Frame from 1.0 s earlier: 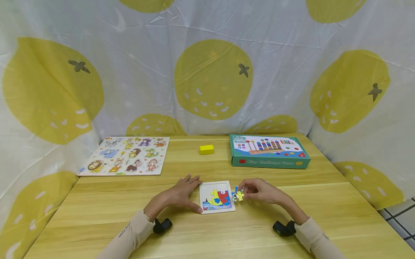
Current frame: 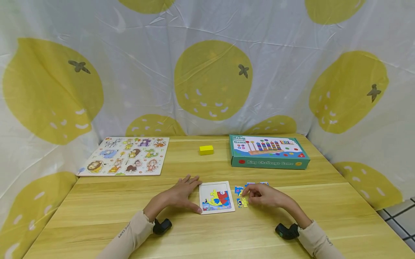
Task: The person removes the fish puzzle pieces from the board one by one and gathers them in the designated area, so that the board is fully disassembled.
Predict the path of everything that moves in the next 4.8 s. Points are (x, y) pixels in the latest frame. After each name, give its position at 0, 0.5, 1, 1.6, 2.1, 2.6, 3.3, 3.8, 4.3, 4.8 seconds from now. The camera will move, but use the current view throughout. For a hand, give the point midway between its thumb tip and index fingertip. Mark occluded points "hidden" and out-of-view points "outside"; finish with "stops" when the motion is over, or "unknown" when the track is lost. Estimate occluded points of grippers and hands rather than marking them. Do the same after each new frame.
right hand: (242, 200) (240, 198) (238, 197) (225, 189) (211, 196) (212, 196) (212, 195) (212, 195) (211, 193) (216, 188)

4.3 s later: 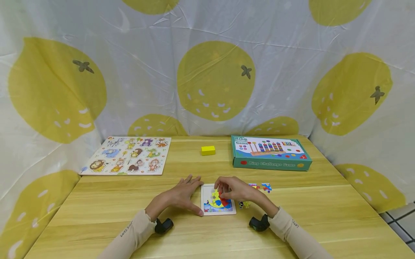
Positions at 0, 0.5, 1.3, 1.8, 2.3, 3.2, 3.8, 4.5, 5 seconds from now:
yellow puzzle piece with blue fin: (217, 198) (222, 193) (249, 196) (256, 199) (257, 200) (258, 203) stops
right hand: (213, 194) (218, 189) (246, 192) (253, 196) (255, 196) (253, 194) (226, 194) (221, 198) (221, 200)

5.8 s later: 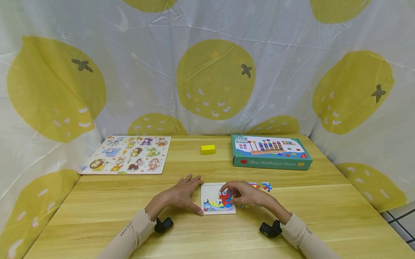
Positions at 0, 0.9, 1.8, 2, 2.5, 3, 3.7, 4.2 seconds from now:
red fish tail puzzle piece: (226, 196) (226, 195) (236, 190) (239, 190) (246, 192) (253, 193) (264, 196) (269, 197)
right hand: (221, 199) (221, 196) (232, 192) (236, 192) (242, 193) (250, 194) (261, 196) (267, 197)

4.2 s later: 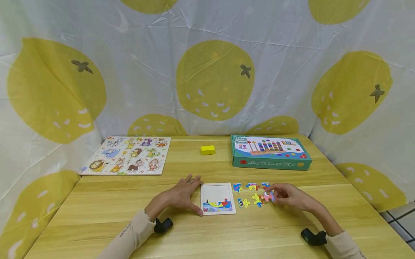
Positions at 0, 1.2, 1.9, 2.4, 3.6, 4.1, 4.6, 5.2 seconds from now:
right hand: (266, 197) (268, 200) (267, 200) (256, 192) (229, 191) (219, 192) (212, 197) (206, 202)

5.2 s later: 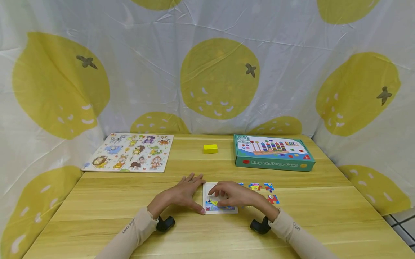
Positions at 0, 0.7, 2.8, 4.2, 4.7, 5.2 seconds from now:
light blue corner puzzle piece with red mark: (209, 206) (210, 206) (210, 205) (224, 206) (235, 208) (242, 210)
right hand: (209, 202) (209, 205) (207, 202) (222, 204) (231, 205) (238, 208)

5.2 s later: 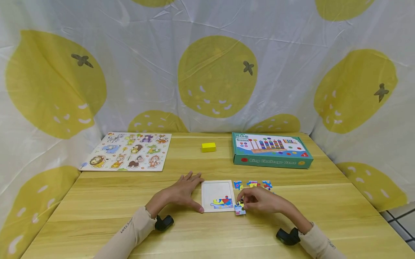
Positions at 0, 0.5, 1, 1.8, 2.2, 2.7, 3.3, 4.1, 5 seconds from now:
light blue corner puzzle piece with red mark: (240, 209) (243, 210) (248, 214) stops
right hand: (237, 206) (241, 207) (245, 211) (244, 213) (241, 208) (225, 198) (218, 204) stops

